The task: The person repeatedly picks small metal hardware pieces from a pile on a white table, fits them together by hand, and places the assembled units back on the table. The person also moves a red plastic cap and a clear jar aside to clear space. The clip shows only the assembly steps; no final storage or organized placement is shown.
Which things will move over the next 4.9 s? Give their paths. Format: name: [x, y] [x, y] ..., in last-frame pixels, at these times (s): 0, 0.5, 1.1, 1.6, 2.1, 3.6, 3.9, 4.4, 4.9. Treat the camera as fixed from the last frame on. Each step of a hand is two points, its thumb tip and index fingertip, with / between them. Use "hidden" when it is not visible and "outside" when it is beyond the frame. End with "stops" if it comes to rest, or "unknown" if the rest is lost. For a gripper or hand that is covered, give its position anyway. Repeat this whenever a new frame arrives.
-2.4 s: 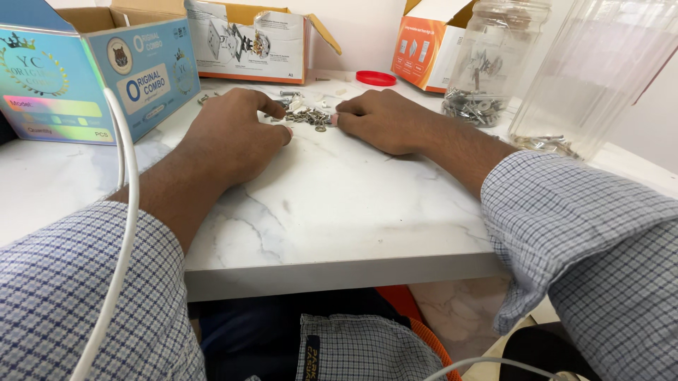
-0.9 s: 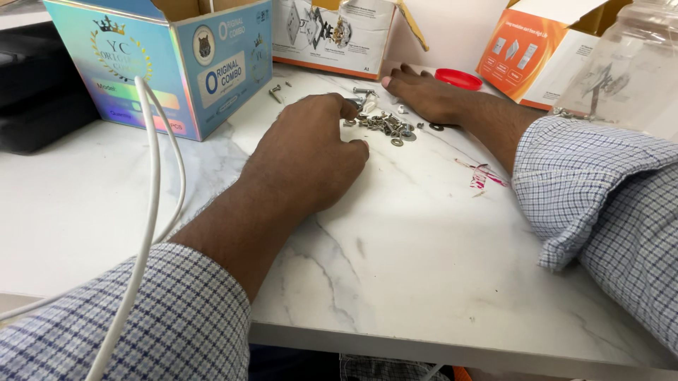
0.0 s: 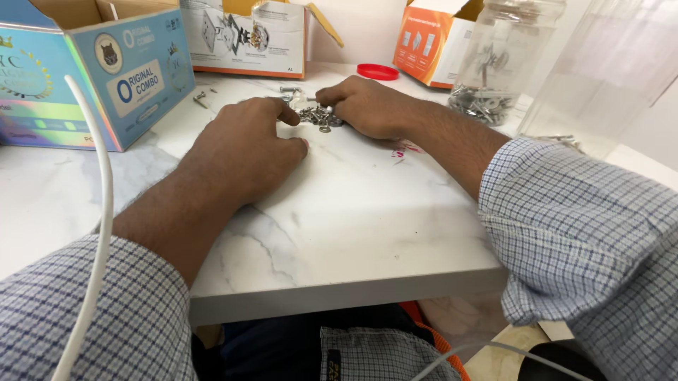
small white plastic piece: hidden hidden [313, 77] [289, 78] hidden hidden hidden [269, 85] [272, 78]
left hand: [297, 150]/[286, 126] [302, 143]/[290, 120] [290, 87]/[277, 52] [274, 82]/[270, 69] [259, 84]/[265, 85] [266, 81]/[268, 76] [270, 79]/[269, 72] [272, 90]/[263, 80] [270, 83]/[273, 75]
right hand: [329, 106]/[312, 101] [358, 110]/[345, 108] [318, 78]/[316, 57] [302, 78]/[297, 60] [374, 104]/[367, 95] [336, 113]/[321, 111] [319, 119]/[311, 120] [320, 121]/[310, 119] [328, 120]/[318, 124]

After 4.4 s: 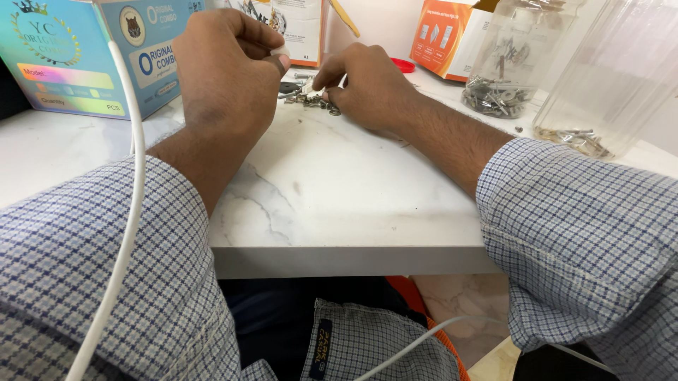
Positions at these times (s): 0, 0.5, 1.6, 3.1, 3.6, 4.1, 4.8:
small white plastic piece: [280, 51] [283, 43] [281, 21] [284, 13] [289, 15] [294, 17] [293, 20]
small metal screw: hidden [321, 102] [295, 22] [287, 16] [292, 22] [295, 25] [294, 28]
left hand: [283, 56]/[274, 45] [281, 48]/[284, 40] [277, 26]/[282, 19] [275, 19]/[271, 23] [283, 24]/[281, 28] [285, 23]/[286, 24] [277, 30]/[282, 16]
right hand: [328, 94]/[319, 91] [337, 93]/[326, 97] [311, 28]/[306, 18] [295, 18]/[291, 22] [299, 23]/[297, 28] [300, 28]/[297, 18] [298, 33]/[294, 21]

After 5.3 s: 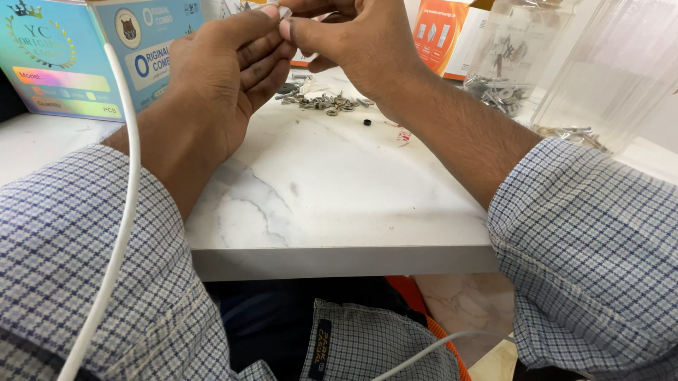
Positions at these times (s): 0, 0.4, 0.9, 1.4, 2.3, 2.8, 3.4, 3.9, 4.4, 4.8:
small white plastic piece: [284, 13] [284, 19] [290, 28] [289, 26] [287, 22] [285, 17] [276, 4] [272, 13] [274, 19] [285, 13]
left hand: [268, 14]/[274, 27] [271, 19]/[272, 32] [275, 28]/[278, 32] [281, 35]/[283, 35] [276, 22]/[274, 24] [285, 24]/[277, 22] [274, 10]/outside [282, 20]/[269, 5] [278, 26]/[271, 6] [274, 13]/outside
right hand: [287, 24]/[285, 13] [290, 27]/[284, 19] [299, 33]/[290, 27] [302, 35]/[295, 38] [298, 27]/[295, 22] [297, 19]/[289, 19] [285, 16]/[282, 21] [293, 31]/[280, 31] [292, 17]/[285, 30] [298, 15]/[288, 28]

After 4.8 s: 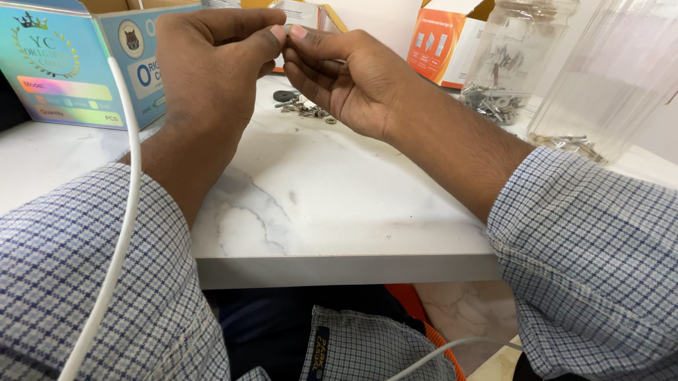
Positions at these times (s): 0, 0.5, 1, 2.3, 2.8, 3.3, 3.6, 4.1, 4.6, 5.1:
left hand: [276, 29]/[277, 15] [275, 37]/[279, 27] [275, 41]/[278, 32] [264, 24]/[274, 25] [270, 35]/[277, 39] [281, 34]/[284, 43] [281, 33]/[284, 43] [279, 35]/[283, 46] [275, 34]/[280, 44] [263, 13]/[271, 26]
right hand: [299, 30]/[289, 42] [298, 33]/[287, 47] [299, 37]/[285, 48] [303, 22]/[292, 34] [299, 28]/[294, 48] [294, 33]/[293, 51] [293, 33]/[293, 52] [296, 34]/[299, 55] [293, 27]/[292, 51] [302, 14]/[292, 31]

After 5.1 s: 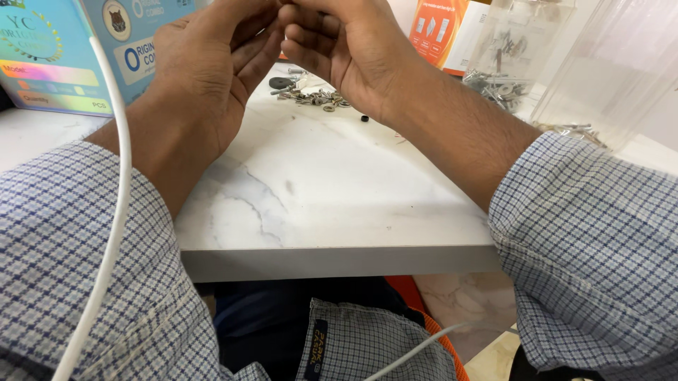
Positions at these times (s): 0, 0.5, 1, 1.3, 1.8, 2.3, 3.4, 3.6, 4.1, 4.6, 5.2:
small white plastic piece: outside outside outside [261, 9] [260, 12] [260, 17] [251, 11] [258, 13] [276, 23] [276, 22] hidden
left hand: outside/[266, 2] [258, 2]/outside [264, 7]/[271, 10] [253, 14]/[263, 17] [255, 22]/[268, 26] [259, 19]/[270, 29] [249, 16]/[257, 23] [256, 21]/[258, 20] [263, 25]/[268, 32] [261, 22]/[271, 30] [261, 31]/[249, 11]
right hand: outside/[288, 7] outside/[287, 3] [285, 9]/[282, 16] [283, 9]/[279, 5] [274, 12]/[270, 18] [268, 17]/[273, 15] [265, 21]/[266, 23] [264, 23]/[270, 31] [276, 39]/[267, 12] [275, 33]/[272, 16] [273, 24]/[275, 24]

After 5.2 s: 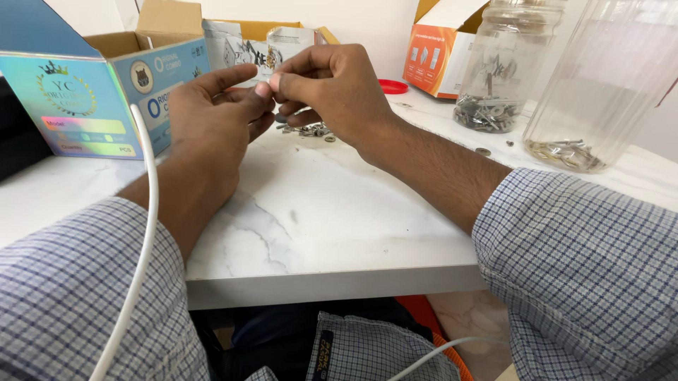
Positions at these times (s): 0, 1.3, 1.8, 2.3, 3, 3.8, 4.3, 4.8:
dark metal screw: hidden hidden hidden [297, 140] [294, 90] [289, 109] hidden hidden
left hand: [266, 89]/[256, 71] [272, 92]/[278, 93] [274, 100]/[281, 95] [282, 141]/[231, 84] [301, 108]/[289, 91] [279, 99]/[268, 81] [273, 103]/[266, 93] [276, 109]/[272, 92]
right hand: [276, 84]/[278, 83] outside [354, 61]/[350, 68] [301, 144]/[287, 138] [309, 80]/[302, 75] [294, 101]/[287, 93] outside outside

